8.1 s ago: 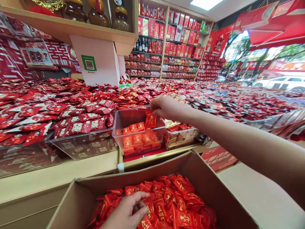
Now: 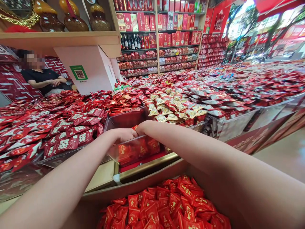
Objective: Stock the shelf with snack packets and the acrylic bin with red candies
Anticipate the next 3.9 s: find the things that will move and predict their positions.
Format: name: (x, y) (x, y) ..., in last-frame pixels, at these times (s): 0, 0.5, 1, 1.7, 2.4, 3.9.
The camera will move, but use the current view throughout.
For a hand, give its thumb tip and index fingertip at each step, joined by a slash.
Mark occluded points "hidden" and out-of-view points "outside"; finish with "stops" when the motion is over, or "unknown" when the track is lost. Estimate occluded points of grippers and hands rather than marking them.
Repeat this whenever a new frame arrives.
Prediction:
red candy packet with gold lettering: hidden hidden hidden hidden (136, 202) (115, 134)
left hand: (141, 146)/(139, 148) (145, 150)/(142, 150) (133, 133)/(135, 132) (134, 213)/(140, 210) (132, 193)/(137, 187) (132, 196)/(139, 203)
right hand: (143, 140)/(144, 142) (142, 138)/(142, 136) (140, 129)/(138, 130) (158, 216)/(156, 206) (138, 204)/(146, 201) (115, 129)/(114, 129)

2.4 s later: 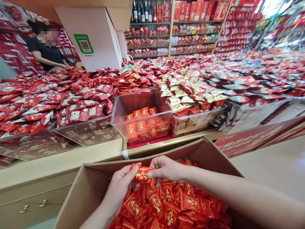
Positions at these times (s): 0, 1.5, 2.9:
red candy packet with gold lettering: (143, 174) (125, 109) (121, 111)
left hand: (139, 166)/(143, 162) (139, 169)/(145, 175) (114, 156)/(113, 146)
right hand: (146, 175)/(151, 174) (126, 103)/(124, 103) (124, 105)/(124, 104)

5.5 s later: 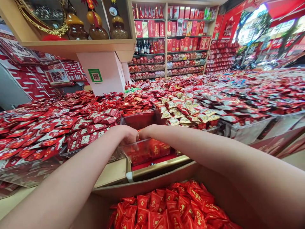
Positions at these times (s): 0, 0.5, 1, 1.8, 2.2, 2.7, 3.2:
red candy packet with gold lettering: hidden hidden hidden (154, 214) (144, 208) (141, 200) (138, 196)
left hand: (142, 147)/(137, 148) (147, 142)/(145, 146) (141, 137)/(143, 137) (143, 218)/(145, 206) (152, 221)/(155, 210) (144, 211)/(146, 196) (141, 200)/(143, 199)
right hand: (136, 145)/(138, 142) (142, 148)/(141, 144) unknown

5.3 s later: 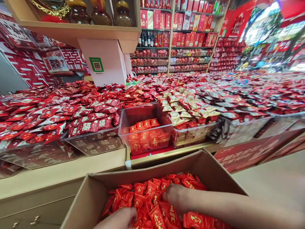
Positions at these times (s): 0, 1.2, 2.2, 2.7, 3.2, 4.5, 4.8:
red candy packet with gold lettering: hidden hidden (160, 206) (150, 193) (151, 194) (141, 126) (142, 125)
left hand: outside/(137, 225) (150, 198)/(150, 194) outside (155, 199)/(159, 197) (151, 202)/(155, 197) (141, 140)/(142, 139) (143, 143)/(142, 140)
right hand: (178, 217)/(168, 203) (155, 188)/(158, 185) (162, 201)/(157, 198) (151, 189)/(154, 187) (155, 187)/(158, 182) (147, 141)/(144, 137) (148, 132)/(145, 133)

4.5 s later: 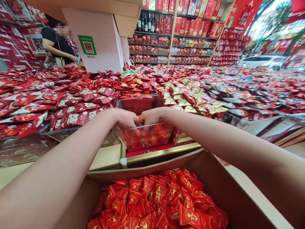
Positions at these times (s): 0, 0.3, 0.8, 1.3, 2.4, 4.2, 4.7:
left hand: (139, 136)/(140, 134) (141, 140)/(140, 136) (142, 141)/(139, 138) (143, 139)/(139, 138) (143, 141)/(139, 138) (144, 136)/(139, 134) (151, 121)/(145, 122)
right hand: (145, 137)/(141, 133) (146, 127)/(143, 128) (150, 138)/(149, 134) (150, 136)/(146, 132) (145, 139)/(144, 134) unknown

